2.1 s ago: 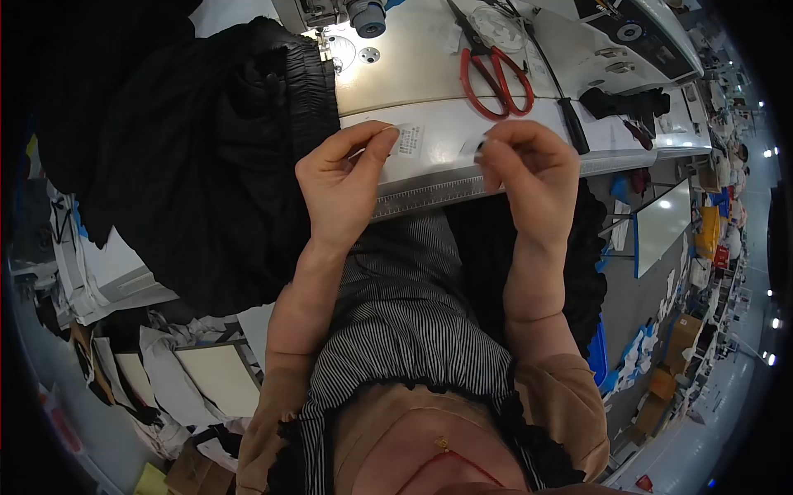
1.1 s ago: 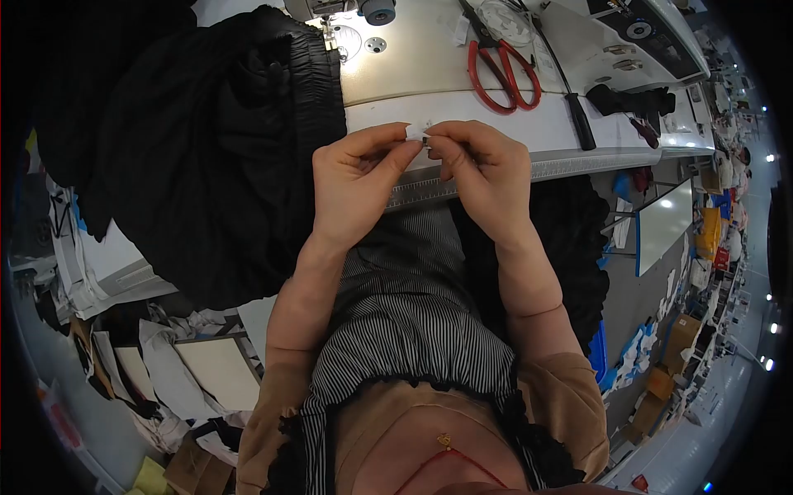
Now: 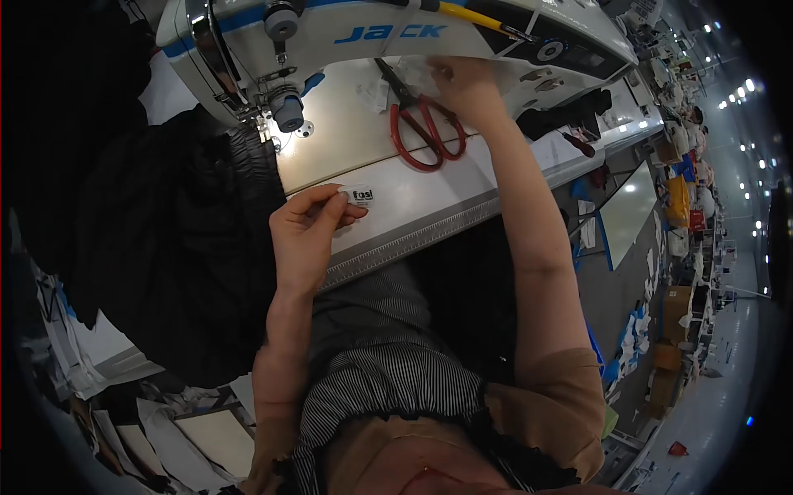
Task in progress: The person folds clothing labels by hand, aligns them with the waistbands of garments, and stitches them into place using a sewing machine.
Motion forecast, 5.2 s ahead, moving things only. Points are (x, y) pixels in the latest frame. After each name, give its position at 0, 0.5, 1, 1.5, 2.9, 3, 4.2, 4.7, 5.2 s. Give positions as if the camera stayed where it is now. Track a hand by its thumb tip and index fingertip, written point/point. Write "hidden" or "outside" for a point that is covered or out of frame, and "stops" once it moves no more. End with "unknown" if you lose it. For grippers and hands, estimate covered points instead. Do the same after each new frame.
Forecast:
bunch of small white printed labels: (358, 196) (365, 196) (366, 197) (367, 198) (345, 190) (349, 192) (323, 206) (305, 169) (282, 138)
left hand: (339, 197)/(345, 188) (346, 198)/(351, 188) (346, 202)/(353, 188) (347, 202)/(354, 190) (336, 197)/(339, 182) (337, 201)/(341, 188) (314, 221)/(310, 204) (227, 207)/(231, 186) (252, 188)/(250, 159)
right hand: (434, 68)/(430, 58) (413, 62)/(415, 47) (408, 74)/(404, 63) (409, 70)/(403, 58) (363, 198)/(354, 179) (363, 198)/(357, 176) (332, 213)/(332, 202) (308, 171)/(313, 168) (284, 142)/(298, 142)

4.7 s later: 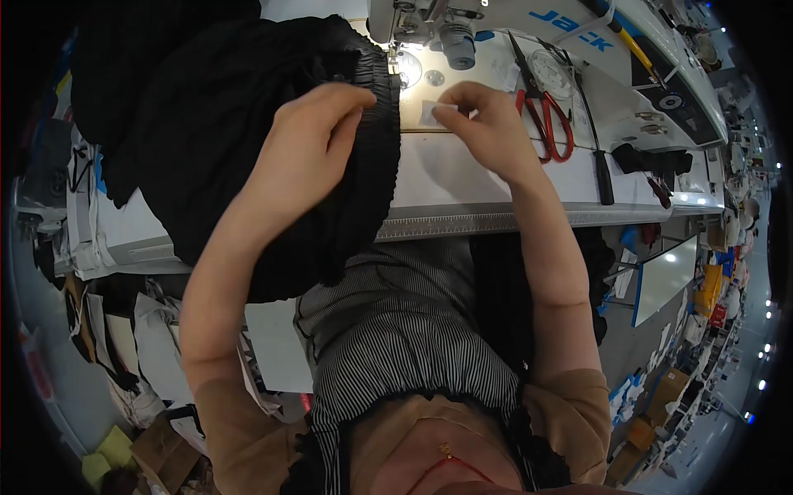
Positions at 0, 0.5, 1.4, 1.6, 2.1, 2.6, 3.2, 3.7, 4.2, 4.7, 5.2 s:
black garment with elastic waistband: (260, 148) (275, 140) (278, 144) (278, 141) (274, 139) (285, 146) (421, 267) (519, 331) (520, 313) (590, 314) (604, 358)
bunch of small white printed labels: (432, 114) (406, 79) (396, 70) (394, 68) (394, 62) (381, 84) (352, 135) (497, 257) (571, 331) (602, 367) (642, 371)
left hand: (354, 116)/(366, 97) (369, 112)/(377, 84) (365, 106)/(389, 79) (365, 103)/(389, 77) (358, 97)/(391, 74) (301, 69)/(309, 31) (359, 365)/(406, 290) (467, 317)/(482, 273) (439, 337)/(481, 310) (630, 323)/(647, 298) (614, 350)/(627, 359)
right hand: (436, 117)/(440, 117) (407, 84)/(421, 89) (419, 105)/(403, 82) (420, 103)/(402, 82) (422, 80)/(409, 68) (352, 222)/(333, 175) (328, 292)/(302, 246) (500, 349)/(504, 307) (590, 400)/(595, 366) (624, 407)/(637, 402) (672, 403)/(675, 394)

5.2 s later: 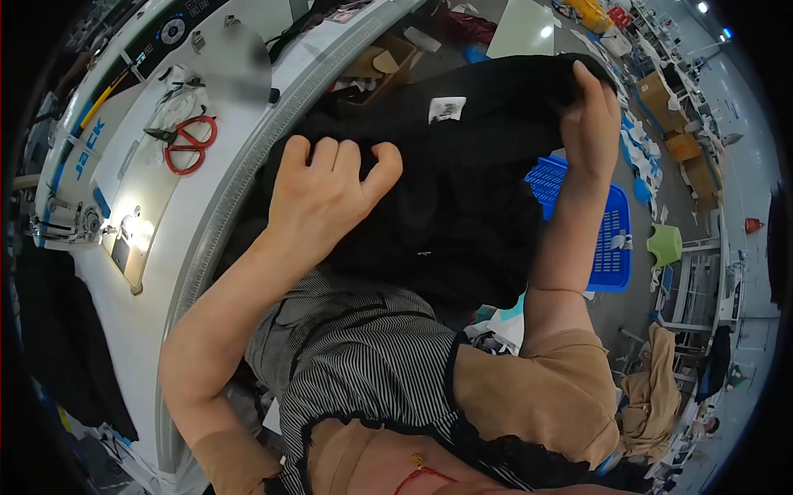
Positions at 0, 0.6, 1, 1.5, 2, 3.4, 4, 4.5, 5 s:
black garment with elastic waistband: (458, 155) (455, 96) (415, 214) (289, 243) stops
black garment with elastic waistband: (68, 334) (68, 334) (68, 334) (68, 334) (65, 353) (114, 378) (122, 396) (111, 420) (128, 348)
bunch of small white printed labels: (446, 110) (469, 30) (443, 263) hidden hidden hidden hidden hidden hidden
left hand: (344, 161)/(365, 142) (352, 88)/(345, 87) (362, 288)/(372, 270) (96, 387)/(84, 384) unknown
right hand: (583, 71)/(573, 63) (629, 33)/(610, 20) (490, 303)/(500, 280) (348, 292)/(341, 276) (252, 282)/(232, 271) (100, 318)/(108, 314) (100, 323)/(108, 321) (144, 410)/(150, 402) (152, 295)/(134, 281)

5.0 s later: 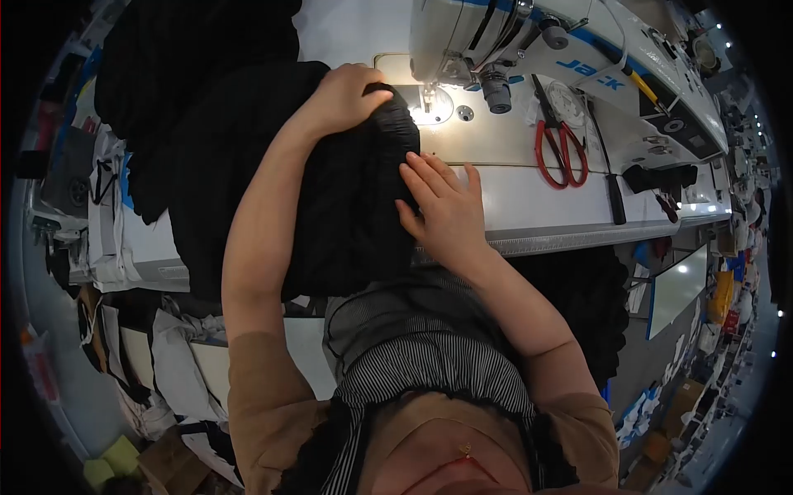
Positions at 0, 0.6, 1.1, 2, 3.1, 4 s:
black garment with elastic waistband: (291, 186) (321, 171) (316, 171) (325, 181) stops
bunch of small white printed labels: hidden hidden hidden (487, 170) (502, 200) (490, 213)
left hand: (393, 96)/(385, 89) (407, 73)/(403, 76) (465, 181)/(470, 146) (477, 163)/(475, 154) (487, 196)/(491, 184) (481, 213)/(480, 204)
right hand: (405, 200)/(406, 167) (435, 177)/(439, 149) (510, 111)/(521, 105) (501, 184)/(498, 178) (502, 214)/(507, 196) (506, 224)/(506, 217)

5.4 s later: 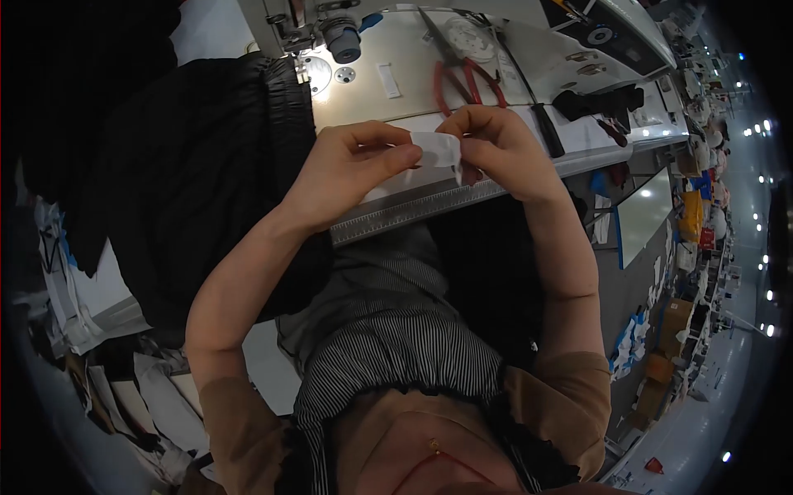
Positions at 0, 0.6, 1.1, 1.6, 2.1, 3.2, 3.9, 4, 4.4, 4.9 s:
bunch of small white printed labels: (436, 150) (384, 144) (376, 152) (371, 156) (371, 165) (375, 142) (376, 144) (377, 144) (377, 144) (376, 126)
left hand: (404, 154)/(405, 143) (374, 149)/(377, 140) (357, 146)/(382, 143) (366, 165)/(381, 148) (359, 164)/(362, 159) (356, 142)/(365, 134) (358, 143)/(367, 137) (360, 143)/(368, 137) (357, 145)/(367, 139) (357, 132)/(367, 123)
right hand: (457, 148)/(443, 142) (401, 144)/(400, 136) (392, 156)/(389, 143) (387, 156)/(386, 147) (394, 162)/(398, 155) (475, 43)/(472, 35) (467, 41)/(468, 36) (467, 34)/(469, 25) (454, 27)/(459, 20) (416, 101)/(408, 92)

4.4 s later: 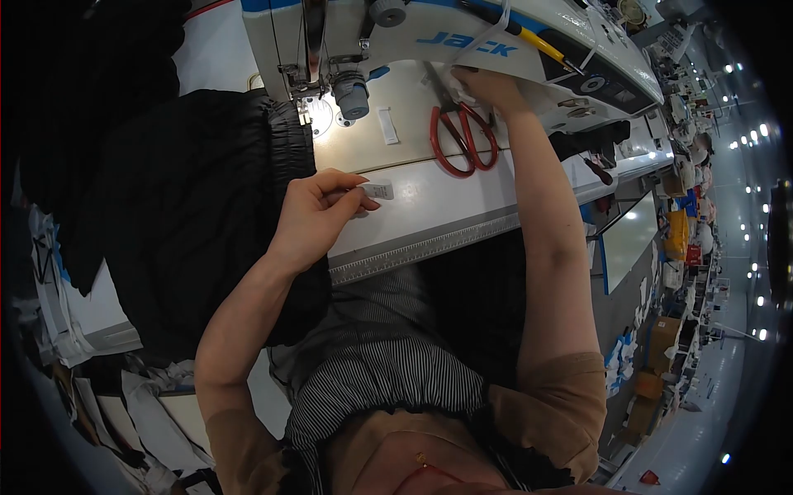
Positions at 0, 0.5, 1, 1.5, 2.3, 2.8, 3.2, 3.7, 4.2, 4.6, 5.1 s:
bunch of small white printed labels: (377, 192) (377, 175) (369, 179) (371, 184) (365, 183) (362, 186) (364, 181) (367, 183) (363, 190) (360, 182) (360, 178)
right hand: (452, 70)/(456, 61) (417, 155)/(410, 145) (378, 182)/(370, 166) (379, 176)/(376, 175) (380, 184)/(378, 174) (380, 187)/(378, 177) (383, 184)/(378, 173) (461, 90)/(460, 81) (377, 200)/(375, 189) (370, 193)/(371, 180) (371, 187)/(369, 175)

